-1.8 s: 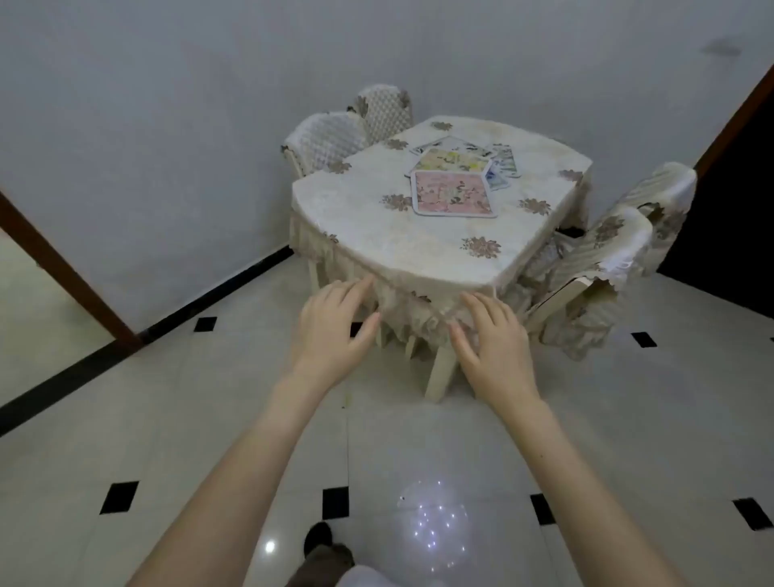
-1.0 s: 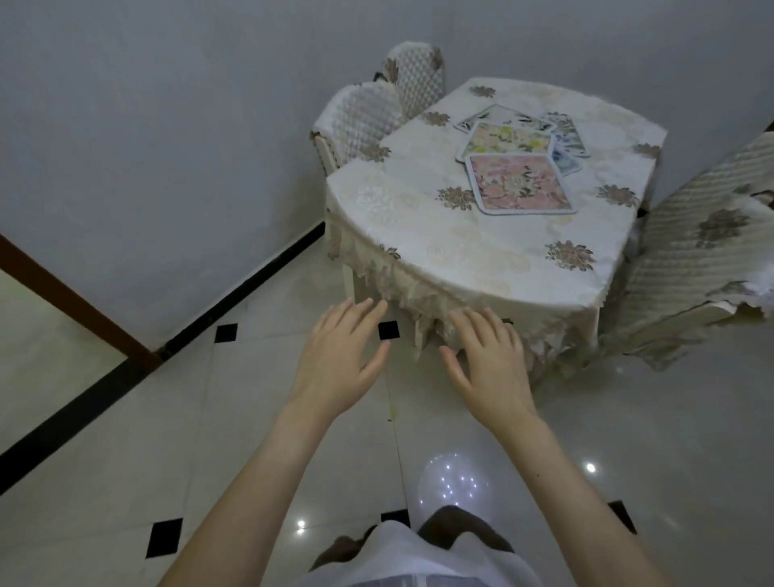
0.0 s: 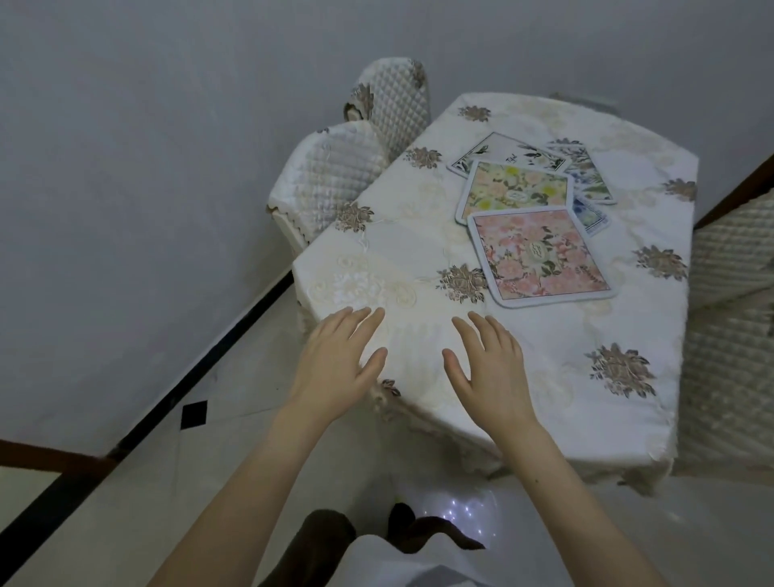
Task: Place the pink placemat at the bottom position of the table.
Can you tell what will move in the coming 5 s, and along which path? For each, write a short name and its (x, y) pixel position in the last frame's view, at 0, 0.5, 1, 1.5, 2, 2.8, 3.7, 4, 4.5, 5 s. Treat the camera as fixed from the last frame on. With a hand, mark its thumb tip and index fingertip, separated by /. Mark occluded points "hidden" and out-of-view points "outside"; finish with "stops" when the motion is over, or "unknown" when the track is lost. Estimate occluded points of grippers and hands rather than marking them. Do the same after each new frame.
pink floral placemat: (537, 254) (537, 254) (537, 254) (537, 254) (533, 257) (515, 276) (447, 335) (442, 347) stops
left hand: (380, 348)/(378, 312) (346, 267)/(356, 245) (399, 219)/(416, 202) (503, 210)/(514, 195) (501, 245)/(497, 227) (471, 246)/(467, 223) (393, 301)/(398, 278) (385, 317)/(387, 286) (380, 322)/(391, 302) (404, 301)/(414, 284)
right hand: (451, 352)/(459, 326) (389, 284)/(406, 272) (434, 252)/(452, 243) (532, 245)/(545, 239) (552, 243)/(566, 237) (544, 264)/(569, 260) (459, 339)/(493, 346) (452, 353)/(487, 357) (455, 364)/(485, 362) (460, 334)/(482, 327)

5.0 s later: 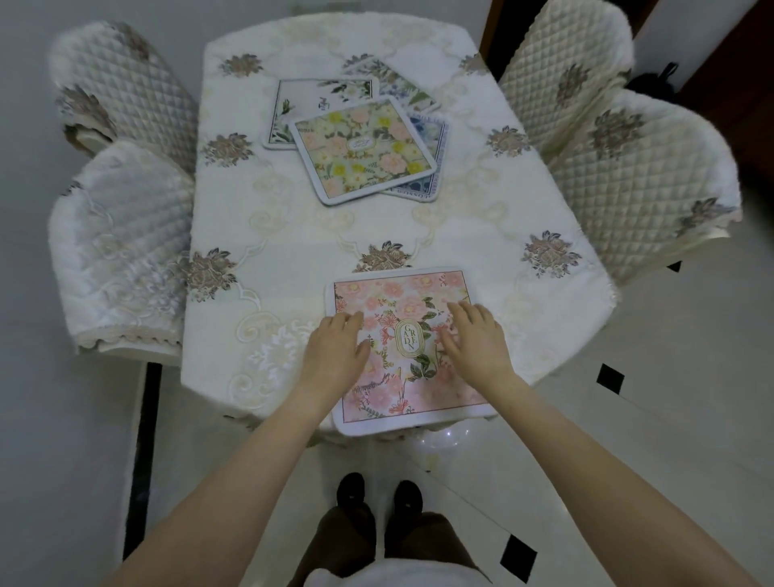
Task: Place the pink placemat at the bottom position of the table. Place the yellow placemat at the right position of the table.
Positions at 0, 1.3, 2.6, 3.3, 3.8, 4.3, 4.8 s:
yellow floral placemat: (362, 146) (362, 146) (382, 163) (460, 217) (508, 214) (507, 213) (499, 217)
left hand: (366, 336)/(359, 309) (381, 150)/(364, 145) (348, 183)/(344, 172) (420, 236)/(419, 222) (480, 227)/(480, 213) (484, 231)/(473, 220) (477, 249)/(456, 241)
right hand: (444, 328)/(452, 304) (425, 150)/(424, 135) (433, 161)/(421, 134) (519, 230)/(504, 196) (573, 226)/(559, 193) (585, 224)/(564, 203) (574, 228)/(563, 220)

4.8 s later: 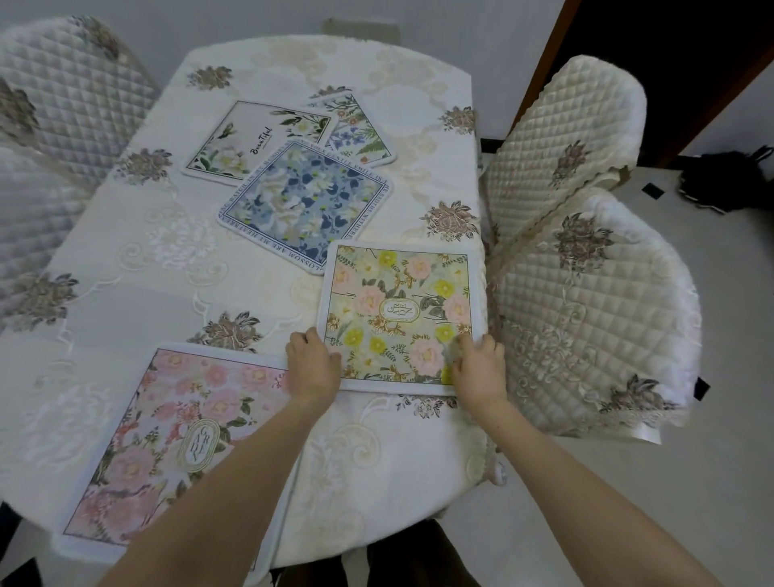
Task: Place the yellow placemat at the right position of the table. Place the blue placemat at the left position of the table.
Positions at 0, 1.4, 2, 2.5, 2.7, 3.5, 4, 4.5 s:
blue floral placemat: (306, 202) (306, 202) (311, 203) (303, 194) (294, 189) (232, 233) (200, 287) (111, 310)
left hand: (333, 354)/(314, 336) (279, 228)/(260, 214) (267, 202)/(236, 180) (244, 187)/(232, 181) (227, 175)/(225, 171) (184, 231)/(181, 227) (138, 293)/(134, 288) (31, 307)/(30, 301)
right hand: (466, 359)/(462, 342) (339, 232)/(340, 208) (322, 221)/(354, 208) (340, 220)/(341, 188) (339, 208)/(333, 175) (267, 236)/(249, 184) (238, 289)/(218, 234) (140, 319)/(127, 260)

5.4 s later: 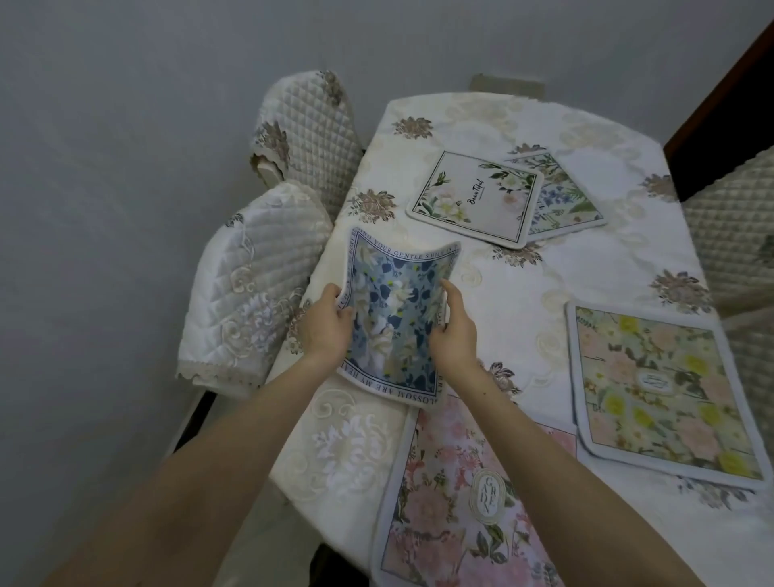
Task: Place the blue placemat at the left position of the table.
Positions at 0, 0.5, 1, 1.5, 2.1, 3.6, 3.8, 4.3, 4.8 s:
blue floral placemat: (394, 317) (378, 315) (376, 316) (369, 314) (369, 312) (376, 326) (376, 326) (376, 326) hidden
left hand: (346, 304)/(343, 299) (315, 321)/(309, 310) (316, 331)/(300, 317) (314, 332)/(297, 316) (337, 338)/(334, 313) (484, 468)/(482, 416) (542, 493)/(556, 437) outside outside
right hand: (446, 328)/(445, 282) (445, 340)/(437, 309) (431, 342)/(434, 321) (416, 337)/(424, 325) (435, 354)/(446, 329) (553, 490)/(567, 456) (598, 521)/(616, 474) outside outside

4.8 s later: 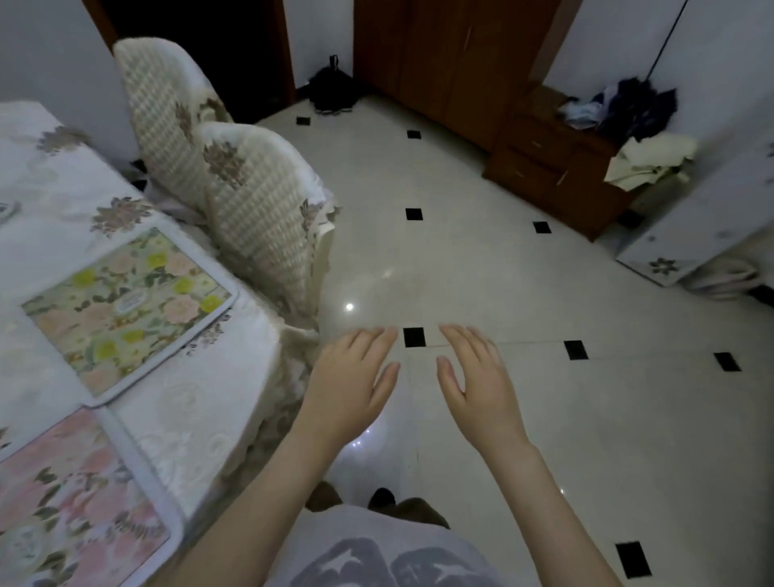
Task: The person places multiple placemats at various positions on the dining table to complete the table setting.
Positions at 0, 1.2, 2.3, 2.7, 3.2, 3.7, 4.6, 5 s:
left hand: (394, 360)/(391, 334) (398, 104)/(390, 100) outside outside outside outside outside outside
right hand: (444, 359)/(445, 328) (427, 99)/(425, 95) outside outside outside outside outside outside

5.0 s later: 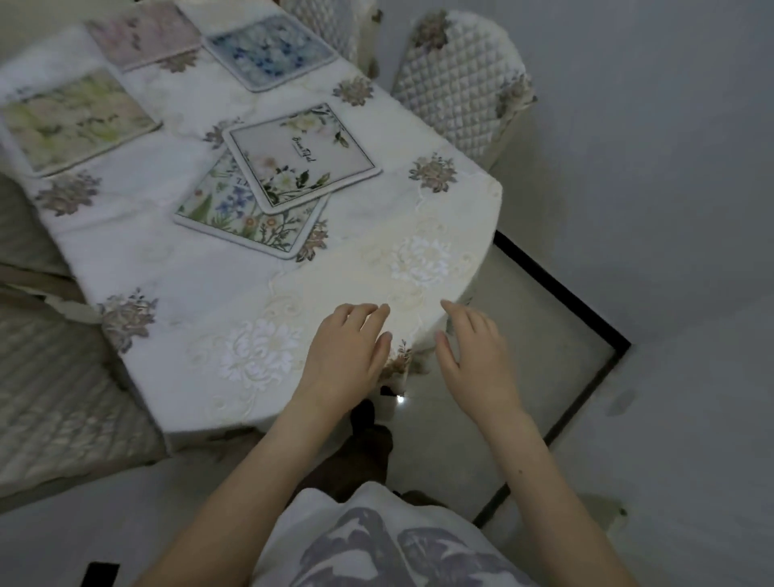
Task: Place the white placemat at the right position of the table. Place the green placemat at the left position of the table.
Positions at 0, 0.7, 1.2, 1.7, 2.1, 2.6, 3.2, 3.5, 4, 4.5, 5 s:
white floral placemat: (301, 154) (301, 154) (301, 154) (303, 146) (314, 151) (364, 144) (377, 145) stops
green wildflower placemat: (242, 212) (242, 212) (242, 212) (242, 212) (242, 212) (242, 212) (242, 212) (242, 212) (242, 212) (264, 195) (258, 201)
left hand: (382, 334)/(380, 310) (355, 189)/(348, 177) (327, 162)/(308, 152) (289, 171)/(251, 171) (298, 180)/(267, 180) (357, 174)/(331, 171) (377, 171)/(344, 164) (369, 167)/(345, 163) (302, 196)/(278, 194) (275, 234)/(253, 238) (252, 245)/(232, 244)
right hand: (440, 332)/(444, 303) (373, 184)/(370, 167) (355, 137)/(345, 122) (340, 149)/(344, 129) (359, 150)/(354, 123) (410, 142)/(404, 118) (422, 144)/(417, 130) (415, 141)/(404, 128) (336, 171)/(320, 159) (313, 211)/(294, 201) (300, 229)/(279, 218)

